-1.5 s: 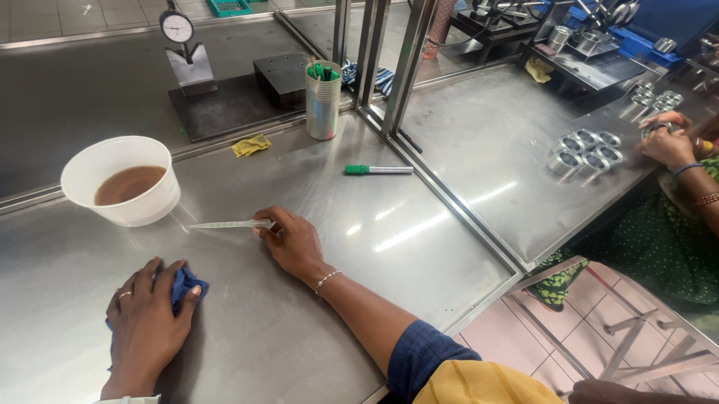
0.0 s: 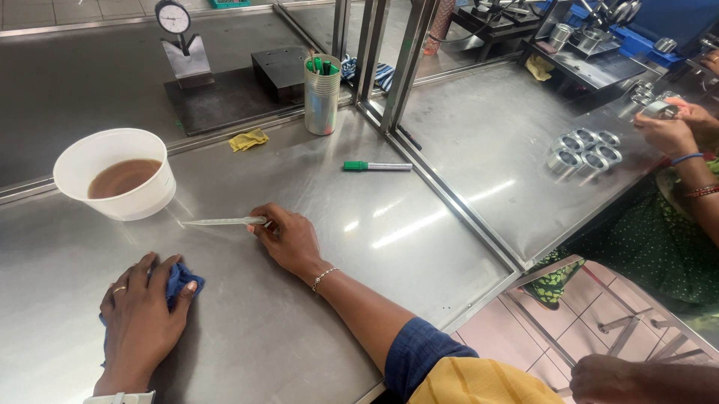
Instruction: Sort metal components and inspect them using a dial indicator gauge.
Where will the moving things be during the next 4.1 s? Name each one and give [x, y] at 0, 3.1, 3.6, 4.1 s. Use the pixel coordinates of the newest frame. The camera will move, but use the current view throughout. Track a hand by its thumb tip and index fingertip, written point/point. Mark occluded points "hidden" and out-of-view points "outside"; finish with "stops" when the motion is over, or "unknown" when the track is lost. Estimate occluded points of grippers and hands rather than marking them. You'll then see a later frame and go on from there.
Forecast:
right hand: [248, 228]/[255, 217] [255, 215]/[262, 204] stops

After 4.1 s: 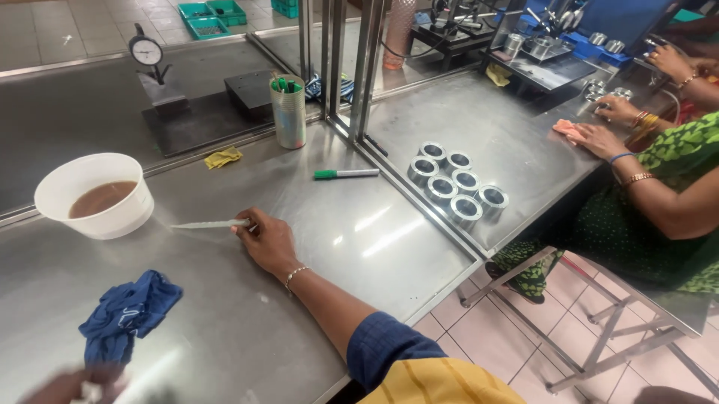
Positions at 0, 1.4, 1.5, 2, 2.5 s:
clear plastic pipette: [216, 224] [212, 220] [210, 220] [152, 276] [145, 301]
blue cloth: [128, 312] [142, 276] [140, 275] [127, 278] [127, 278]
left hand: [72, 356]/[38, 359] [183, 306]/[165, 288] [182, 307]/[163, 287] [160, 285]/[173, 273] [135, 289]/[164, 297]
right hand: [232, 227]/[241, 218] [232, 222]/[240, 213] [232, 222]/[240, 213] [205, 273]/[211, 260] [469, 204]/[484, 181]

